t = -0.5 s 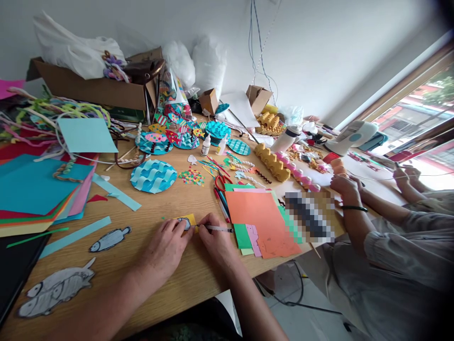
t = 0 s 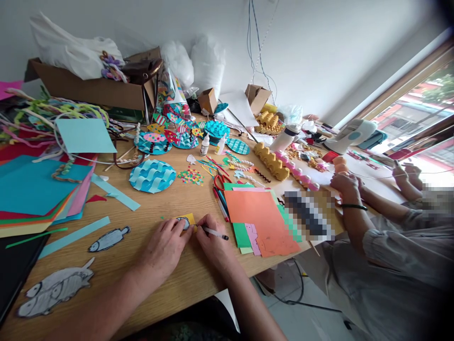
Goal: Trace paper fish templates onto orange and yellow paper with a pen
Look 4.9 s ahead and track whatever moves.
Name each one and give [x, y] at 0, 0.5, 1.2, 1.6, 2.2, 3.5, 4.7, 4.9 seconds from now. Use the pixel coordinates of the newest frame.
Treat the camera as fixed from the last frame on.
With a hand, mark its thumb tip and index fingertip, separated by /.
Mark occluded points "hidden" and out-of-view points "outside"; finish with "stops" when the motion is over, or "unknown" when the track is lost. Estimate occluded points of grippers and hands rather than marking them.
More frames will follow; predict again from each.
grey pen with black tip: [213, 232] [211, 235] [212, 236] [210, 237] [213, 241] [211, 236] [215, 234] [214, 235]

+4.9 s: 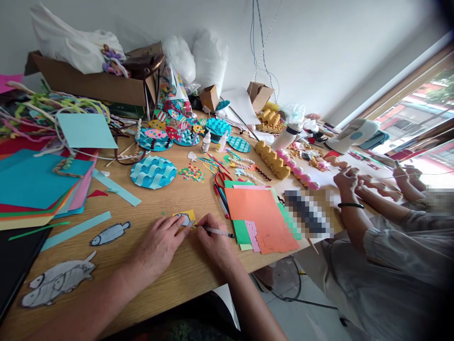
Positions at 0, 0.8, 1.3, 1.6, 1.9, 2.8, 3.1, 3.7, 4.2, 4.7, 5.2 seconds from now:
grey pen with black tip: [215, 231] [214, 231] [215, 234] [219, 231] [212, 231] [209, 230] [209, 227] [205, 209] [206, 210] [208, 212] [207, 213]
left hand: [173, 235]/[191, 228] [174, 235]/[190, 227] [175, 236]/[190, 228] [174, 235]/[190, 226] [172, 233]/[187, 222] [171, 231]/[188, 225] stops
right hand: [201, 228]/[200, 230] [199, 227]/[198, 229] [200, 230]/[199, 233] [202, 229]/[200, 231] [196, 229]/[194, 230] [195, 228]/[193, 230] [195, 227]/[193, 228] [195, 222]/[191, 223] stops

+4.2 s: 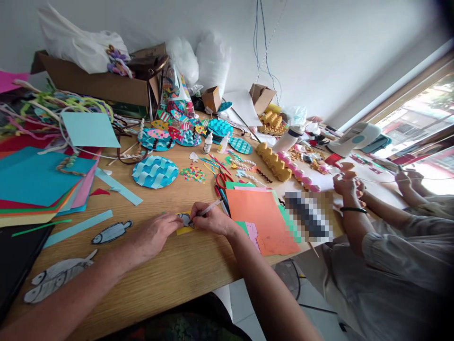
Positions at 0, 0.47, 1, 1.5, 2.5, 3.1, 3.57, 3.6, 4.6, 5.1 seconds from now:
grey pen with black tip: [206, 210] [209, 212] [208, 214] [205, 215] [203, 220] [205, 218] [200, 217] [200, 217] [204, 221] [204, 219]
left hand: [170, 227]/[189, 226] [170, 227]/[188, 227] [170, 228]/[188, 226] [169, 228]/[187, 227] [168, 227]/[187, 227] [170, 224]/[180, 231] [165, 225]/[181, 228] [165, 225]/[181, 227] [170, 235]/[189, 233] [177, 247]/[194, 229]

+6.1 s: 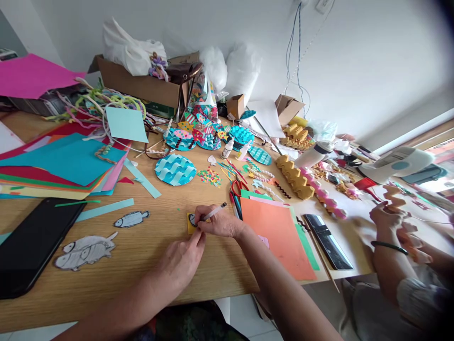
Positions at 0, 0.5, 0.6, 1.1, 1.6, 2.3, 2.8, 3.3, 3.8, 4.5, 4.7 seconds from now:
right hand: [200, 226]/[197, 227] [199, 227]/[196, 228] [199, 227]/[195, 228] [199, 225]/[194, 226] [198, 225]/[193, 224] [195, 221]/[192, 221] stops

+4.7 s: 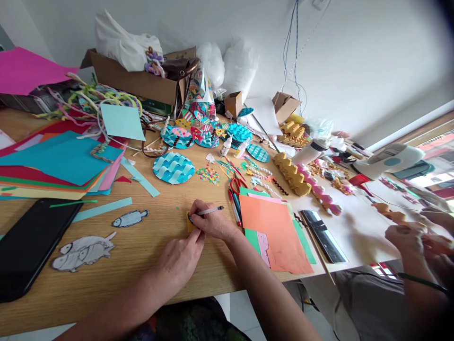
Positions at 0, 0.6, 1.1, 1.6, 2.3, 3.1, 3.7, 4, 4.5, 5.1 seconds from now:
grey pen with black tip: [208, 211] [208, 211] [220, 220] [213, 235] [207, 240] [207, 240] [213, 239] [212, 240] [212, 243] [227, 255]
small yellow paper square: [190, 224] [191, 223] [194, 222] [195, 221] [196, 221] [197, 221] [198, 221] [199, 222] [202, 220] [198, 221]
small paper fish template: hidden [192, 217] [196, 219] [197, 219] [197, 220] [199, 222] [198, 223] [198, 223] [200, 225] [137, 210]
left hand: [187, 244]/[204, 233] [188, 245]/[204, 233] [187, 244]/[204, 231] [179, 246]/[197, 240] [184, 215]/[188, 205] [192, 216]/[198, 212] [184, 231]/[200, 216] [188, 230]/[201, 220] [189, 227]/[202, 221] [135, 209]/[144, 203]
right hand: [195, 218]/[191, 218] [197, 222]/[193, 222] [203, 211]/[196, 212] [204, 228]/[200, 213] [209, 229]/[202, 215] [208, 229]/[204, 216] [211, 227]/[210, 216] [211, 233]/[209, 218] [212, 232]/[208, 221] [218, 231]/[217, 228]

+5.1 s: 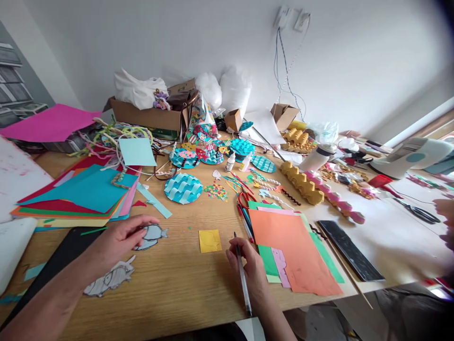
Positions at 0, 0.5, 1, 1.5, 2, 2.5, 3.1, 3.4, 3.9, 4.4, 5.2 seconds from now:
grey pen with black tip: [242, 276] [234, 275] [240, 279] [244, 262] [231, 284] [222, 273] [255, 279] [243, 291] [245, 267] [236, 259] [236, 263]
small paper fish template: [154, 233] [140, 243] [126, 253] stops
left hand: [152, 233]/[159, 226] [152, 248]/[162, 231] [194, 248]/[208, 232] [195, 247]/[205, 233] [184, 227]/[194, 220] [181, 250]/[205, 238] [188, 256]/[204, 250] [190, 271]/[210, 259] [201, 274]/[212, 258] [189, 249]/[206, 247] [203, 263]/[213, 251]
right hand: [230, 250]/[229, 247] [229, 254]/[224, 248] [232, 254]/[223, 253] [233, 240]/[226, 236] [222, 270]/[222, 248] [216, 259]/[217, 243] [240, 254]/[233, 251] [233, 266]/[225, 266] [232, 252]/[228, 250] [226, 247]/[221, 245] [227, 250]/[222, 245]

